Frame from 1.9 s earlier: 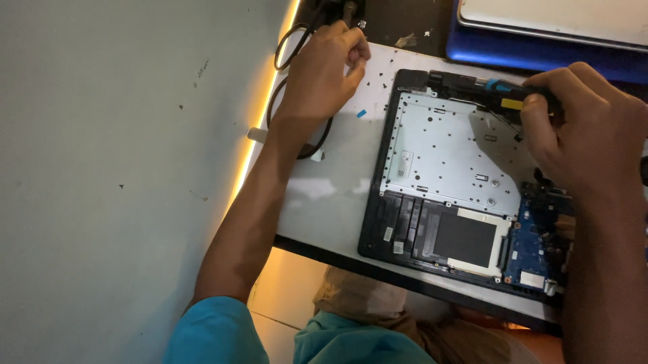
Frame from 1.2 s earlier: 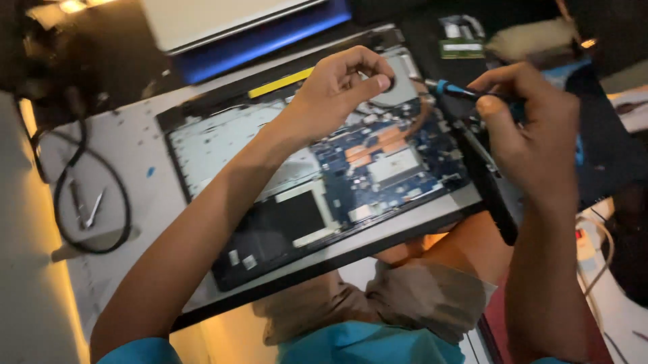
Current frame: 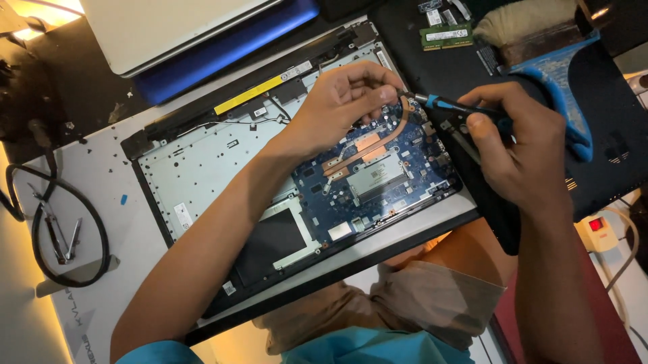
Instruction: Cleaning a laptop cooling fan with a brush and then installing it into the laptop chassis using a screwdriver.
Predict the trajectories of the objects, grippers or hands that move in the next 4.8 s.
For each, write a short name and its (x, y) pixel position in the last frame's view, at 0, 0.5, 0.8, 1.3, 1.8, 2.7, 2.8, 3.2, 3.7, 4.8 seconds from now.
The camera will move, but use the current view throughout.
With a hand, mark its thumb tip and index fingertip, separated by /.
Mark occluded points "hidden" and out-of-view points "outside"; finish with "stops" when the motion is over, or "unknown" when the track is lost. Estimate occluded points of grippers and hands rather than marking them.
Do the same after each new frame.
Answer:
blue and black screwdriver: (458, 108) (455, 107) (453, 99) (425, 92) (420, 98) (434, 73) (436, 72) (435, 71) (423, 90) (424, 47)
left hand: (391, 94)/(400, 89) (391, 93)/(399, 88) (394, 93)/(400, 88) (396, 98)/(406, 95) (392, 99)/(404, 97) (395, 100)/(401, 94) (390, 98)/(400, 93) (388, 97)/(400, 93) (385, 100)/(400, 94) (416, 97)/(402, 76)
right hand: (476, 113)/(464, 102) (472, 114)/(463, 100) (473, 106)/(465, 93) (432, 96)/(430, 72) (426, 99)/(426, 84) (417, 88)/(424, 76) (417, 88)/(423, 74) (418, 85)/(427, 77) (413, 97)/(422, 85) (405, 57)/(444, 44)

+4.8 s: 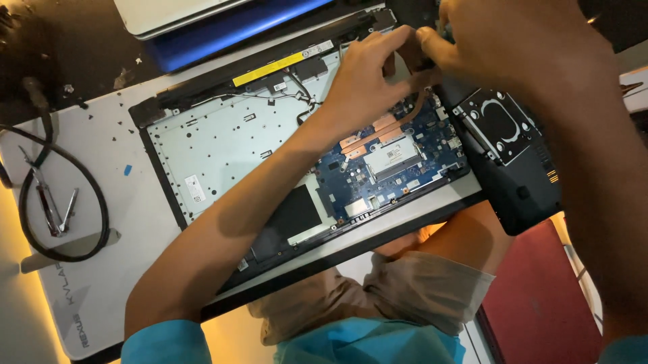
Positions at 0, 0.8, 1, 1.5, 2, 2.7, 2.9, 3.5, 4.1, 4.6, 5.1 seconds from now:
blue and black screwdriver: (446, 33) (448, 34) (443, 32) (453, 29) (442, 34) (451, 32) (454, 9) outside outside outside outside
left hand: (437, 79)/(424, 59) (427, 75)/(431, 66) (420, 77)/(422, 75) (398, 63)/(417, 41) (381, 38)/(399, 18) (365, 58)/(370, 41) (366, 57)/(375, 39) (366, 59)/(373, 40) stops
right hand: (428, 41)/(463, 32) (432, 41)/(452, 29) (411, 55)/(443, 26) (430, 55)/(441, 33) (418, 53)/(434, 39) (424, 47)/(442, 32) (426, 26)/(443, 18) outside (389, 9)/outside outside outside

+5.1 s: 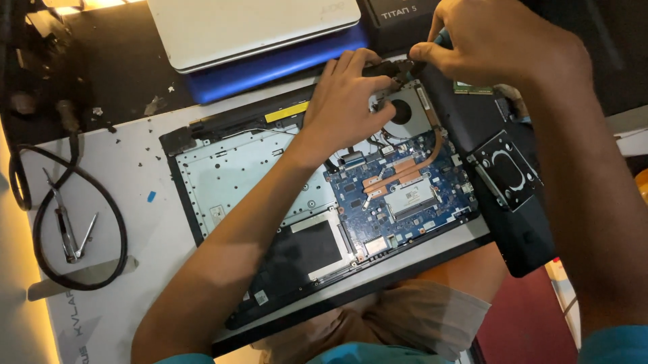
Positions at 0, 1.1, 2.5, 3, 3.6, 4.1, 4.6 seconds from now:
blue and black screwdriver: (438, 43) (477, 65) (482, 64) (435, 99) (383, 138) (221, 228) (149, 264)
left hand: (391, 104)/(393, 87) (405, 142)/(387, 97) (352, 203)/(365, 193) (384, 256)/(371, 215) (334, 221)/(326, 182) (211, 215)/(212, 212) (159, 251)/(144, 248)
right hand: (414, 54)/(434, 43) (464, 56)/(464, 60) (467, 53)/(467, 55) unknown

